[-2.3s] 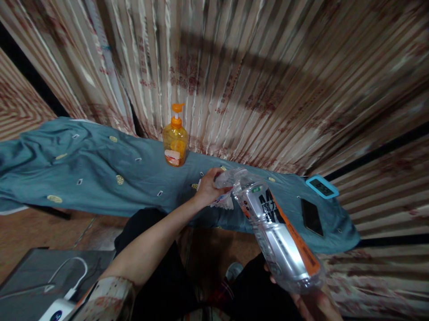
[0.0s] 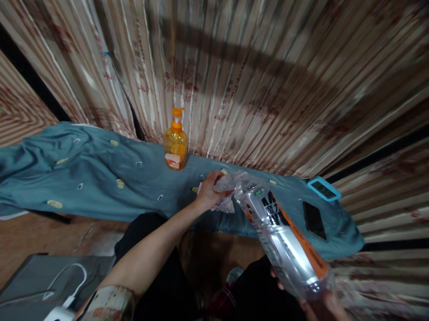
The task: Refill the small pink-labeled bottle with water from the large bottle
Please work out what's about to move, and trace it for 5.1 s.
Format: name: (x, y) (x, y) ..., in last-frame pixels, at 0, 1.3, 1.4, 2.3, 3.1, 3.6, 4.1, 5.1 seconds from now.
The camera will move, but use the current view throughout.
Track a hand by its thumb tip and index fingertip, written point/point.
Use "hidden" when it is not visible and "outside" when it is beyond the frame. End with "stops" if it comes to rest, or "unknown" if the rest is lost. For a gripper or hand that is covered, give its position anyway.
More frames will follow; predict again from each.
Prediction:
right hand: (323, 282)/(302, 258) (322, 288)/(296, 260) (319, 281)/(293, 260) (328, 281)/(295, 254) (319, 273)/(291, 248) (320, 272)/(293, 247) (319, 275)/(295, 252) (309, 280)/(307, 247)

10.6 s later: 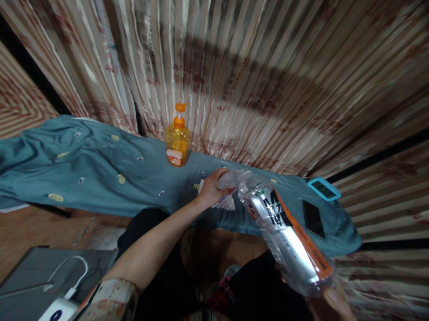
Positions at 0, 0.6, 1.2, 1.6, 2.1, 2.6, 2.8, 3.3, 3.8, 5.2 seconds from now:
right hand: (322, 278)/(311, 247) (321, 280)/(313, 248) (321, 279)/(311, 251) (319, 280)/(309, 253) (319, 281)/(309, 257) (313, 280)/(303, 256) (318, 279)/(304, 254) (322, 279)/(305, 253) (320, 279)/(304, 251) (314, 278)/(298, 254)

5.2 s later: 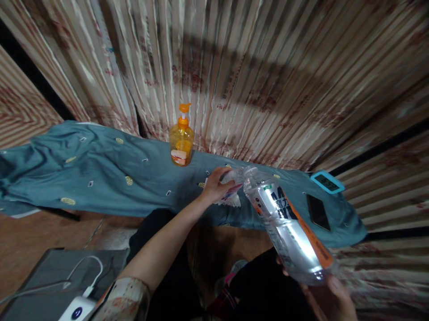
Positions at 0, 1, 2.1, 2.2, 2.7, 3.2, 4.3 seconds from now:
large clear bottle with silver and orange label: (289, 227) (284, 227) (281, 226) (282, 226) (282, 228) (281, 228) (257, 225)
left hand: (233, 183)/(234, 173) (227, 175)/(233, 172) unknown
right hand: (322, 267)/(305, 246) (317, 271)/(302, 253) (312, 269)/(297, 245) (310, 269)/(296, 247) (312, 274)/(301, 248) (308, 275)/(299, 251) (274, 267)/(267, 244)

